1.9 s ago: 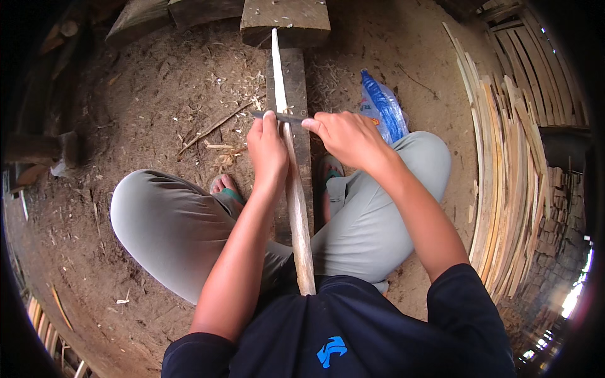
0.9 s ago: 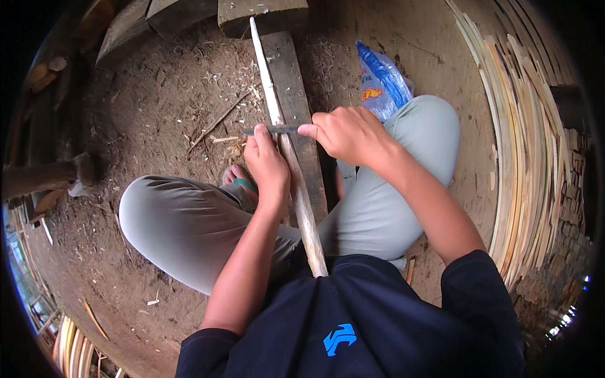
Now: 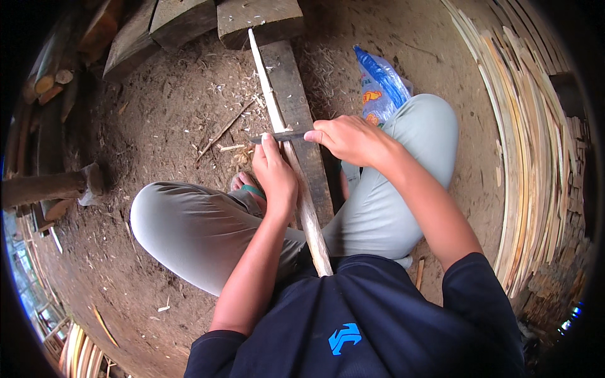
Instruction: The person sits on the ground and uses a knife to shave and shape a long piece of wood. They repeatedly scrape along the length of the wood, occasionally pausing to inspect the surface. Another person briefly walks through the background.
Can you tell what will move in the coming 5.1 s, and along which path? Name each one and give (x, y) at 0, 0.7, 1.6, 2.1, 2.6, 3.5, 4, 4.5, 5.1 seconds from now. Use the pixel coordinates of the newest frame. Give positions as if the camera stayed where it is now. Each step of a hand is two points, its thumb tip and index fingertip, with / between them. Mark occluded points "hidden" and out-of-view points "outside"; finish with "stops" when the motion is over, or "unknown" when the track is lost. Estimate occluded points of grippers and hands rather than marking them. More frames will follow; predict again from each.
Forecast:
knife: (290, 136) (280, 112) (281, 109) (263, 78) (275, 103) (275, 89) (288, 120) (284, 111) (278, 108)
left hand: (265, 133)/(281, 148) (254, 109)/(267, 123) (257, 104)/(268, 123) (245, 72)/(255, 86) (252, 101)/(265, 113) (253, 90)/(271, 97) (262, 118)/(280, 128) (260, 110)/(278, 118) (258, 107)/(275, 117)
right hand: (310, 133)/(328, 137) (297, 112)/(313, 116) (299, 109)/(312, 115) (281, 76)/(290, 82) (292, 104)/(313, 112) (290, 88)/(314, 93) (303, 119)/(328, 122) (298, 110)/(323, 111) (291, 105)/(318, 111)

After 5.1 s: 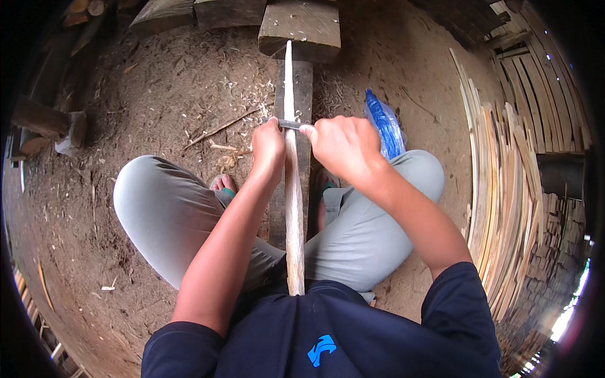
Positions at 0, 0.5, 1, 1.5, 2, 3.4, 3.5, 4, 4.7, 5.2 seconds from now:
long tapered wooden stick: (293, 170) (295, 170) (288, 169) (288, 172) (279, 168) (270, 170) (272, 170) (277, 170) (270, 169) (270, 170)
knife: (293, 125) (299, 112) (297, 92) (297, 117) (291, 82) (286, 88) (284, 98) (284, 120) (283, 91) (283, 95)
left hand: (273, 117)/(283, 132) (276, 104)/(287, 116) (278, 82)/(283, 97) (282, 111)/(278, 124) (275, 71)/(273, 83) (276, 75)/(268, 91) (276, 82)/(267, 99) (274, 106)/(266, 126) (273, 76)/(265, 92) (276, 79)/(266, 94)
right hand: (310, 127)/(330, 140) (312, 116)/(331, 126) (310, 98)/(325, 111) (311, 122)/(313, 129) (302, 89)/(306, 100) (296, 97)/(293, 109) (294, 106)/(293, 120) (297, 126)/(298, 136) (294, 97)/(294, 107) (293, 104)/(292, 117)

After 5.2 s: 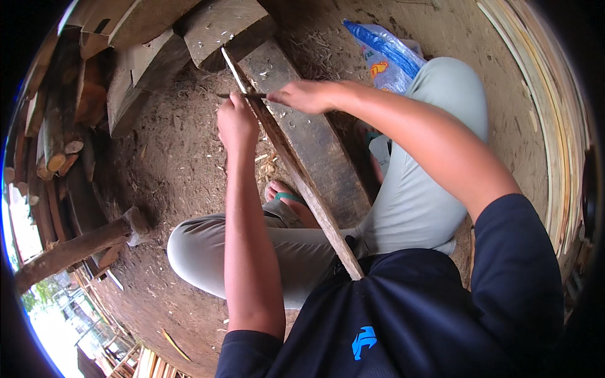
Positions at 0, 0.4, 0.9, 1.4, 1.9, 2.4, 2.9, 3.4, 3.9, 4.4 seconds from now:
long tapered wooden stick: (291, 166) (296, 162) (292, 159) (278, 121) (179, 35) (191, 27) (176, 37) (187, 33) (191, 46) (186, 61)
knife: (254, 95) (286, 99) (312, 87) outside outside outside outside outside outside outside
left hand: (233, 91)/(242, 105) (268, 134)/(273, 139) (296, 144)/(290, 139) (304, 124)/(293, 108) (203, 43)/(204, 41) (218, 32)/(216, 28) (186, 45)/(206, 50) (180, 44)/(220, 52) (177, 48)/(216, 53) (163, 52)/(200, 56)
right hand: (266, 97)/(281, 104) (295, 105)/(311, 128) (299, 93)/(305, 95) (216, 39)/(230, 32) (153, 3)/(159, 9) outside/(177, 8) (167, 3)/(170, 1) outside/(178, 1) (171, 3)/(181, 7) (163, 11)/(172, 14)

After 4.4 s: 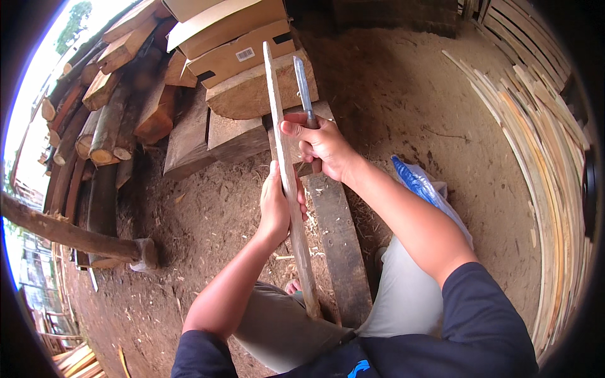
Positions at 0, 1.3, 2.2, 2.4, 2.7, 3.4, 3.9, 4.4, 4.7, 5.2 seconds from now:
long tapered wooden stick: (288, 181) (314, 234) (302, 279) (279, 300) (252, 323) (300, 300) (326, 281) (336, 279) (327, 275) (345, 279)
knife: (305, 96) (400, 131) (357, 159) (341, 161) (334, 162) (347, 156) (378, 160) (371, 165) (357, 167) (371, 174)
left hand: (272, 163)/(297, 180) (303, 149)/(313, 159) (276, 204)/(282, 215) (246, 211)/(252, 222) (215, 217)/(222, 231) (275, 211)/(279, 223) (309, 220)/(313, 229) (325, 225)/(329, 234) (321, 228)/(326, 238) (345, 240)/(344, 239)
right hand: (286, 127)/(286, 127) (377, 156)/(389, 158) (338, 176)/(344, 182) (331, 179)/(334, 182) (331, 175)/(332, 175) (343, 173)/(345, 172) (370, 180)/(376, 181) (366, 185)/(370, 185) (354, 185)/(360, 185) (362, 187)/(370, 185)

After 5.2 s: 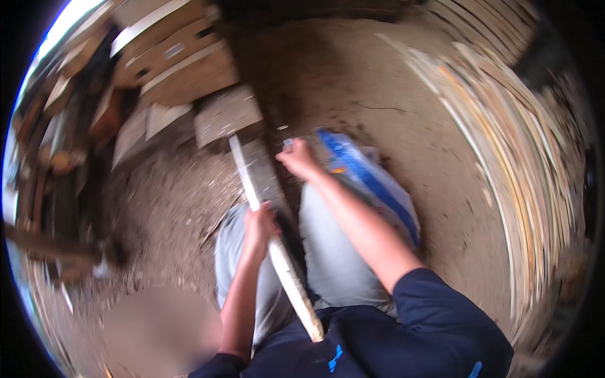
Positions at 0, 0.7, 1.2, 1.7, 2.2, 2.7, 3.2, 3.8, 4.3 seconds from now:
knife: (286, 142) (257, 201) (265, 225) (267, 227) (261, 210) (266, 223) (257, 202) (269, 232) (251, 185)
left hand: (266, 203)/(268, 205) (236, 216)/(245, 218) (245, 223)/(253, 240) (249, 225)/(257, 240) (243, 209)/(251, 221) (249, 220)/(257, 235) (240, 200)/(248, 211) (252, 228)/(259, 241) (237, 180)/(246, 189)
right hand: (279, 155)/(287, 152) (278, 203)/(292, 216) (282, 229)/(299, 229) (286, 227)/(302, 222) (276, 212)/(294, 209) (282, 224)/(302, 221) (271, 202)/(291, 200) (286, 234)/(306, 230) (263, 187)/(285, 186)

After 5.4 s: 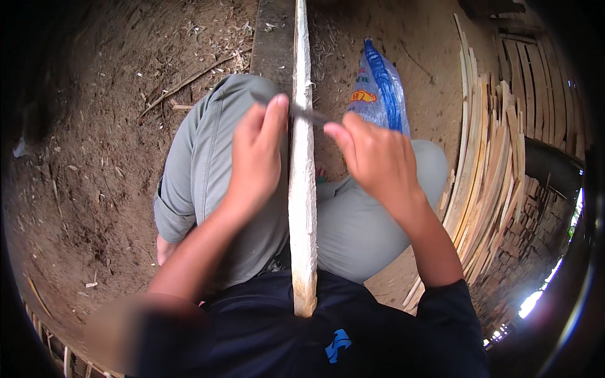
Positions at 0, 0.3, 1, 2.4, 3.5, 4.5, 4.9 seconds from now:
knife: (304, 114) (300, 117) (305, 151) (309, 165) (309, 116) (299, 30) (306, 144)
left hand: (279, 97)/(285, 126) (276, 102)/(278, 129) (280, 139)/(288, 159) (290, 151)/(291, 178) (296, 95)/(286, 116) (285, 12)/(273, 30) (286, 127)/(282, 152)
right hand: (330, 132)/(355, 140) (324, 136)/(353, 140) (332, 167)/(363, 168) (327, 177)/(344, 178) (332, 127)/(336, 143) (323, 41)/(321, 59) (331, 156)/(340, 164)

